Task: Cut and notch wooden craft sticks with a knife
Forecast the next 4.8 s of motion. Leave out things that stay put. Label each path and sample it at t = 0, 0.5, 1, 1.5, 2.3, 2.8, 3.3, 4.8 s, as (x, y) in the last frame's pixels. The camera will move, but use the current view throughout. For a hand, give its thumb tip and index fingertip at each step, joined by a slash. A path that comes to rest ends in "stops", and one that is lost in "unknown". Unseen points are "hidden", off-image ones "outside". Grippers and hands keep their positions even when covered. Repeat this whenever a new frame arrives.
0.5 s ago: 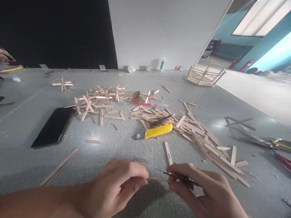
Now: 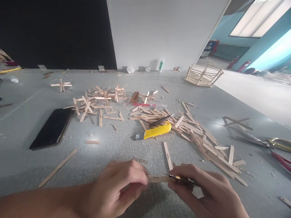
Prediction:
notched wooden craft stick: (158, 179) (161, 181) (160, 180) (159, 178) (154, 187) (154, 182) stops
black craft knife with gold collar: (183, 180) (180, 183) (179, 182) (176, 177) (172, 186) (171, 181) stops
left hand: (141, 182)/(148, 188) (140, 184)/(163, 181) (141, 180)/(153, 186) (146, 182)/(144, 168) (152, 188)/(153, 163) (152, 177)/(149, 168) (152, 181)/(151, 160) (152, 186)/(148, 152)
right hand: (171, 179)/(171, 182) (172, 182)/(172, 186) (171, 180)/(172, 187) (165, 178)/(168, 182) (161, 186)/(163, 191) (160, 182)/(163, 187) (163, 181)/(165, 188) (163, 179)/(166, 187)

